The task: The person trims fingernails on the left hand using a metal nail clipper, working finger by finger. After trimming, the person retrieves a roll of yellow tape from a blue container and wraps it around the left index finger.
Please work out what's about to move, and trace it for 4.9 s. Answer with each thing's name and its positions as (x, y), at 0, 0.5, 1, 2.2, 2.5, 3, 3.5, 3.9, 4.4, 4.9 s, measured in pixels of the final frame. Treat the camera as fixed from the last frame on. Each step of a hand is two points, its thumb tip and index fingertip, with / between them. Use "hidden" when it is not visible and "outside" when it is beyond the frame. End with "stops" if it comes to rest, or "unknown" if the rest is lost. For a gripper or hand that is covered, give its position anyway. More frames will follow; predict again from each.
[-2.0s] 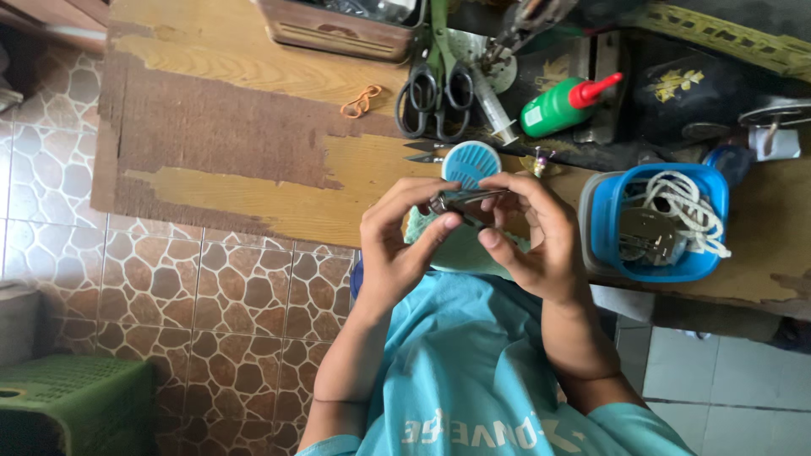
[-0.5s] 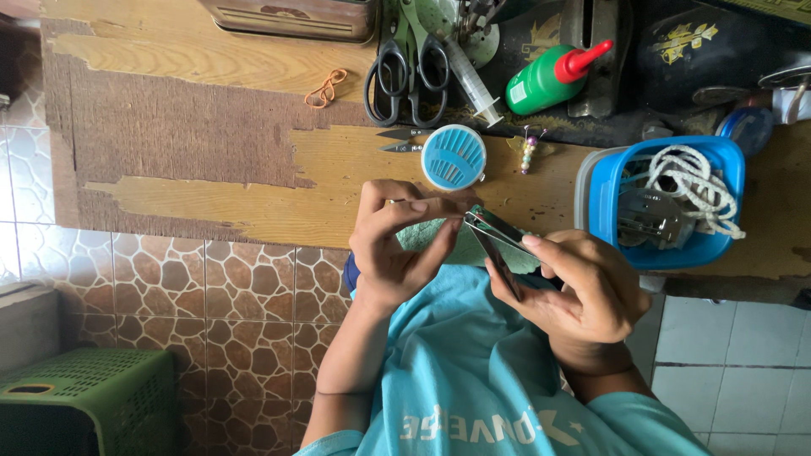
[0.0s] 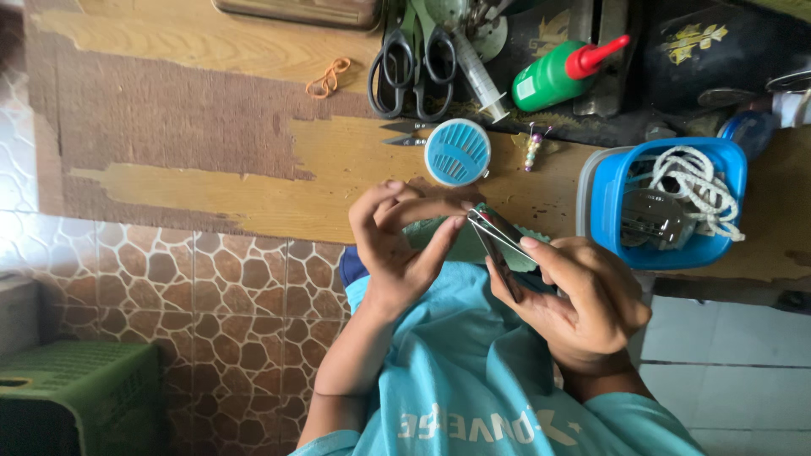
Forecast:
metal nail clipper: (499, 234) (488, 233) (487, 235) (489, 233) (489, 233) (487, 234) (484, 241) (481, 246) (488, 248) (489, 243)
left hand: (460, 216)/(399, 183) (450, 215)/(381, 173) (451, 212)/(383, 173) (451, 212)/(386, 174) (452, 212)/(386, 174) (452, 212)/(385, 174) (452, 218)/(383, 169) (452, 219)/(382, 165) (442, 225)/(372, 169) (447, 220)/(375, 172)
right hand: (497, 254)/(532, 238) (489, 249)/(514, 232) (490, 248)/(512, 229) (494, 252)/(514, 229) (495, 254)/(513, 230) (499, 251)/(512, 234) (498, 257)/(510, 237) (494, 259)/(506, 242) (494, 262)/(518, 239) (489, 260)/(518, 238)

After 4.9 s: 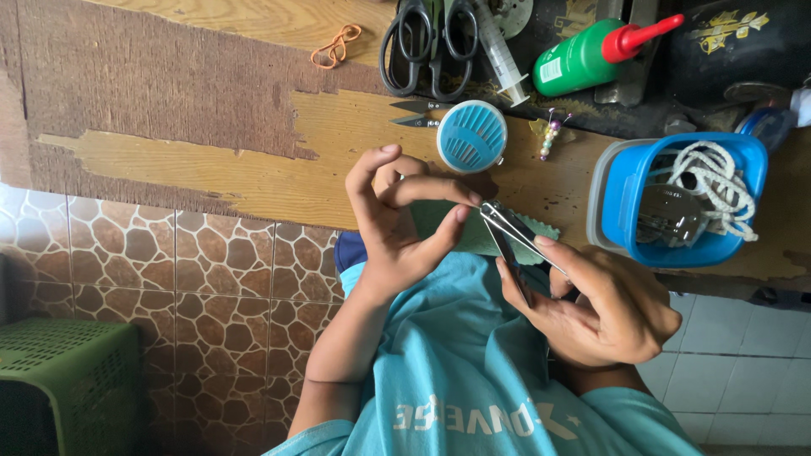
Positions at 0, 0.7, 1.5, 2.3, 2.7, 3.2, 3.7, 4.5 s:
left hand: (467, 206)/(397, 149) (473, 200)/(415, 170) (474, 200)/(413, 167) (471, 207)/(401, 156) (474, 205)/(406, 162) (475, 202)/(417, 172) (483, 192)/(447, 176) (480, 194)/(447, 176)
right hand: (512, 252)/(552, 232) (514, 242)/(547, 225) (517, 244)/(544, 227) (528, 252)/(559, 231) (520, 247)/(558, 228) (518, 245)/(556, 225) (523, 241)/(554, 220) (526, 241)/(556, 224)

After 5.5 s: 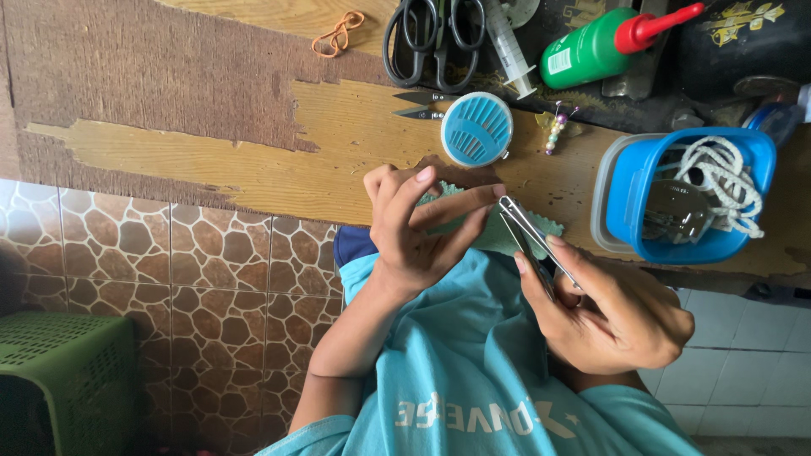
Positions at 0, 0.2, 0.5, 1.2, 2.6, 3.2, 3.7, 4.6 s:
metal nail clipper: (532, 237) (541, 233) (552, 227) (525, 212) (540, 231) (530, 235) (529, 234) (524, 233)
left hand: (487, 198)/(430, 169) (480, 198)/(420, 164) (470, 203)/(393, 153) (455, 228)/(372, 141) (464, 219)/(381, 146) (481, 208)/(411, 182) (482, 200)/(444, 187) (485, 194)/(488, 185)
right hand: (536, 256)/(566, 236) (547, 253)/(572, 231) (539, 259)/(594, 224) (505, 237)/(563, 206) (520, 255)/(577, 223) (512, 253)/(571, 232) (511, 250)/(563, 231) (523, 253)/(552, 227)

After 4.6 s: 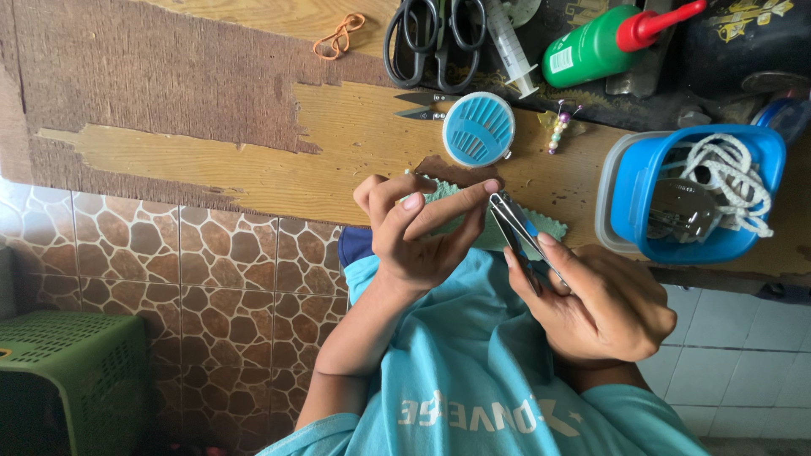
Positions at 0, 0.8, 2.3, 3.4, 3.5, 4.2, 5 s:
metal nail clipper: (521, 232) (536, 230) (538, 258) (523, 261) stops
left hand: (483, 194)/(484, 185) (469, 200)/(381, 174) (479, 254)/(468, 241) (480, 231)/(481, 224) stops
right hand: (521, 253)/(549, 226) (531, 254)/(571, 231) (523, 291)/(581, 240) (511, 275)/(573, 262) (511, 269)/(567, 260) (515, 266)/(561, 258) (518, 267)/(558, 257)

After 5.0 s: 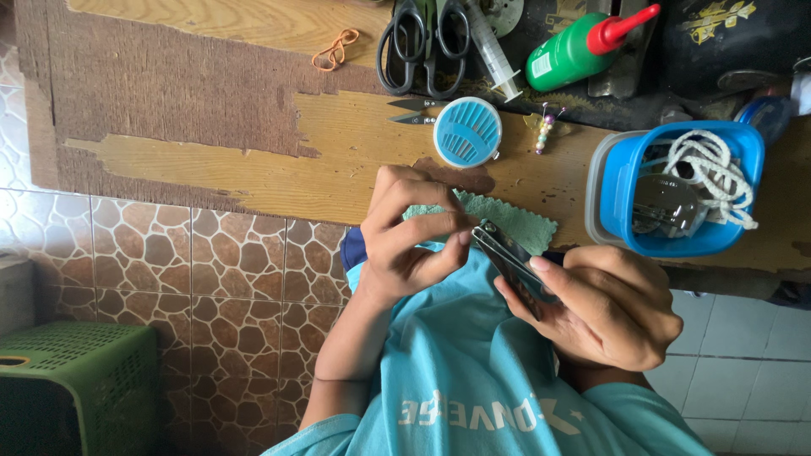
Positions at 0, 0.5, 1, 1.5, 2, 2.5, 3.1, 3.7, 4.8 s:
metal nail clipper: (508, 256) (508, 256) (505, 257) (503, 259) (510, 257) (514, 259) (514, 262) (516, 270) (530, 237)
left hand: (469, 225)/(465, 219) (469, 225)/(464, 216) (470, 229)/(460, 219) (467, 230)/(460, 218) (473, 230)/(465, 219) (475, 231)/(470, 222) (477, 231)/(472, 222) (478, 233)/(473, 224) (410, 239)/(405, 221)
right hand: (508, 263)/(544, 250) (511, 264)/(541, 249) (508, 266)/(537, 252) (504, 265)/(536, 255) (504, 269)/(547, 250) (510, 270)/(554, 251) (512, 268)/(549, 255) (521, 277)/(551, 261) (515, 269)/(567, 226)

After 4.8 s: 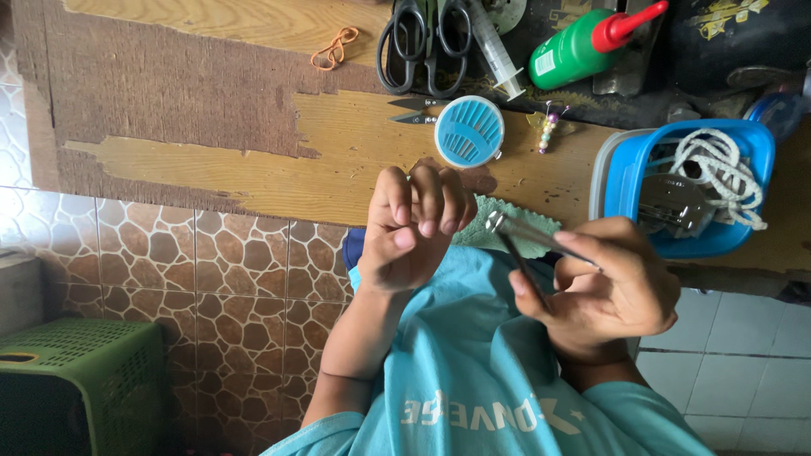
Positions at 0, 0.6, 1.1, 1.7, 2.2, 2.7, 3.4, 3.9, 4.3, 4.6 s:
metal nail clipper: (528, 237) (506, 256) (510, 253) (515, 186) (493, 180) (521, 191) (544, 204) (535, 209) (503, 183) (468, 179)
left hand: (407, 239)/(402, 221) (443, 239)/(445, 231) (424, 210)/(446, 223) (483, 214)/(474, 176) (464, 190)/(453, 179) (470, 197)/(451, 200) (479, 209)/(458, 197) (469, 207)/(455, 196) (465, 203)/(454, 163) (464, 198)/(467, 166)
right hand: (513, 269)/(567, 226) (493, 290)/(539, 241) (497, 289)/(543, 236) (492, 227)/(555, 180) (481, 213)/(514, 163) (517, 220)/(551, 176) (536, 235)/(588, 193) (527, 239)/(575, 196) (498, 220)/(530, 166) (459, 221)/(486, 173)

